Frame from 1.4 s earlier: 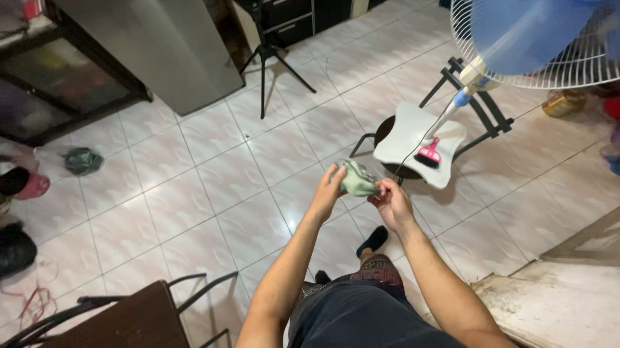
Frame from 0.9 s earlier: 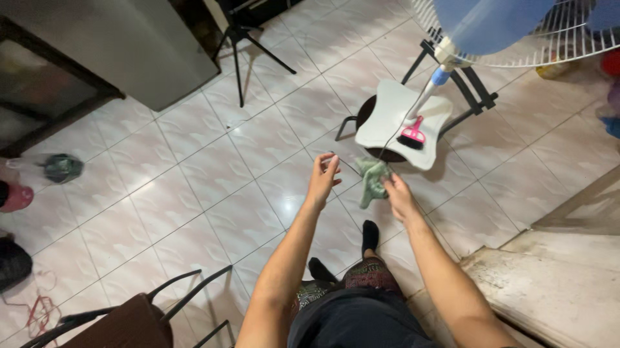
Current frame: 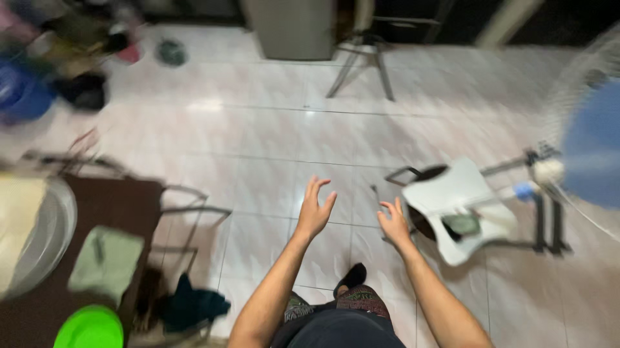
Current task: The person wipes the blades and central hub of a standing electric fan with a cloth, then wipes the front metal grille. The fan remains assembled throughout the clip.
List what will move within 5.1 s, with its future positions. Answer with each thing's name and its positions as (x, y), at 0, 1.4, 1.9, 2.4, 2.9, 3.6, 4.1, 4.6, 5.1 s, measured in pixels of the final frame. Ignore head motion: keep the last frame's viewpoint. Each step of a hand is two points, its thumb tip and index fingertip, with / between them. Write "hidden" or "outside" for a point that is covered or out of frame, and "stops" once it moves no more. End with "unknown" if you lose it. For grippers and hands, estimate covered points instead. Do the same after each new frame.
small green wiping cloth: (462, 223) (462, 223) (462, 223) (462, 223) (462, 223) (462, 223) (462, 223) (462, 223) (472, 213)
thin white fan guard ring: (27, 235) (27, 235) (33, 243) outside (39, 142) (270, 175) (398, 276) (423, 199) (433, 182)
left hand: (334, 193)/(327, 179) (39, 294)/(40, 293) (47, 286)/(50, 283) (4, 303)/(5, 308) outside (288, 235)/(286, 228) (355, 226)/(355, 223) (349, 188)/(355, 195) (361, 172)/(368, 179)
right hand: (378, 205)/(383, 193) (91, 212)/(90, 202) (87, 208)/(95, 211) (80, 200)/(86, 201) (171, 174)/(175, 175) (397, 194)/(396, 174) (478, 264)/(478, 242) (525, 263)/(522, 254) (487, 198)/(489, 197)

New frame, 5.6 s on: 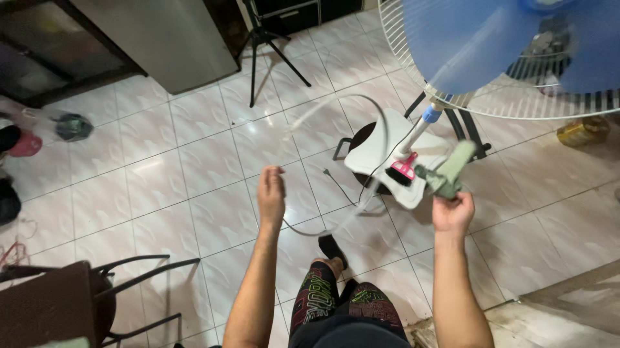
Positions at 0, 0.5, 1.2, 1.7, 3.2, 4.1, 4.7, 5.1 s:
small green wiping cloth: (447, 174) (363, 200) (342, 193) (305, 113) (421, 136) (432, 172) (317, 148) (367, 166)
thin white fan guard ring: (331, 164) (347, 177) (317, 178) (288, 209) (334, 141) (344, 192) (303, 143) (295, 144)
left hand: (274, 171)/(283, 174) (356, 244)/(363, 232) (276, 201)/(279, 204) (232, 166)/(239, 171) (245, 143)/(253, 145) (293, 168)/(294, 178) (303, 147)/(311, 132) (304, 140)/(313, 128)
right hand: (460, 185)/(457, 172) (383, 241)/(379, 228) (344, 202)/(335, 199) (317, 138)/(308, 118) (412, 139)/(416, 136) (424, 168)/(424, 162) (318, 161)/(311, 128) (372, 169)/(368, 139)

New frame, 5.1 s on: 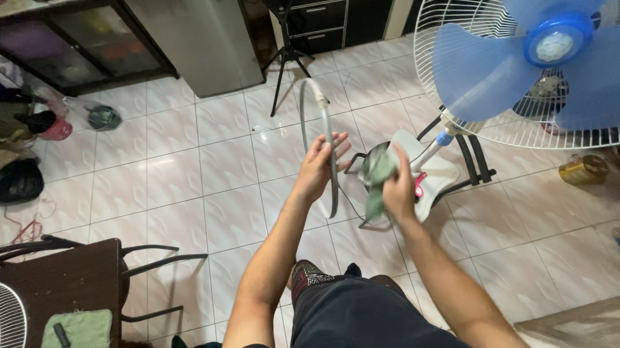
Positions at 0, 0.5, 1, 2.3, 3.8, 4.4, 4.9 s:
small green wiping cloth: (379, 178) (344, 197) (353, 132) (351, 152) (412, 175) (379, 163) (307, 208)
thin white fan guard ring: (319, 148) (335, 138) (338, 132) (331, 172) (348, 154) (326, 147) (345, 142)
left hand: (327, 145)/(335, 136) (320, 133)/(324, 116) (337, 126)/(342, 107) (316, 147)/(305, 166) (310, 130)/(301, 152) (257, 113)/(262, 133) (292, 123)/(300, 138)
right hand: (387, 176)/(385, 148) (366, 202)/(348, 181) (374, 131)/(366, 105) (366, 143)/(358, 123) (417, 178)/(423, 166) (393, 163)/(381, 152) (321, 205)/(311, 199)

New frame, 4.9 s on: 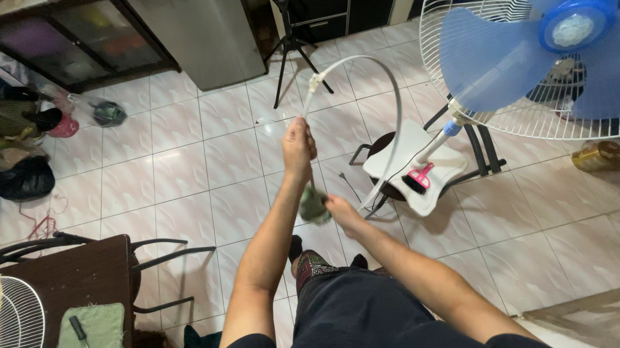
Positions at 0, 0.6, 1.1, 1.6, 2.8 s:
small green wiping cloth: (313, 205) (337, 222) (393, 129) (390, 136) (340, 230)
thin white fan guard ring: (352, 138) (323, 139) (346, 194) (332, 172) (336, 150)
left hand: (297, 120)/(305, 135) (260, 120)/(268, 138) (291, 154)/(285, 172) (284, 139)/(278, 159) (280, 123)/(282, 140)
right hand: (328, 201)/(317, 196) (348, 221)/(345, 214) (404, 134)/(396, 126) (401, 138)/(401, 138) (353, 222)/(350, 221)

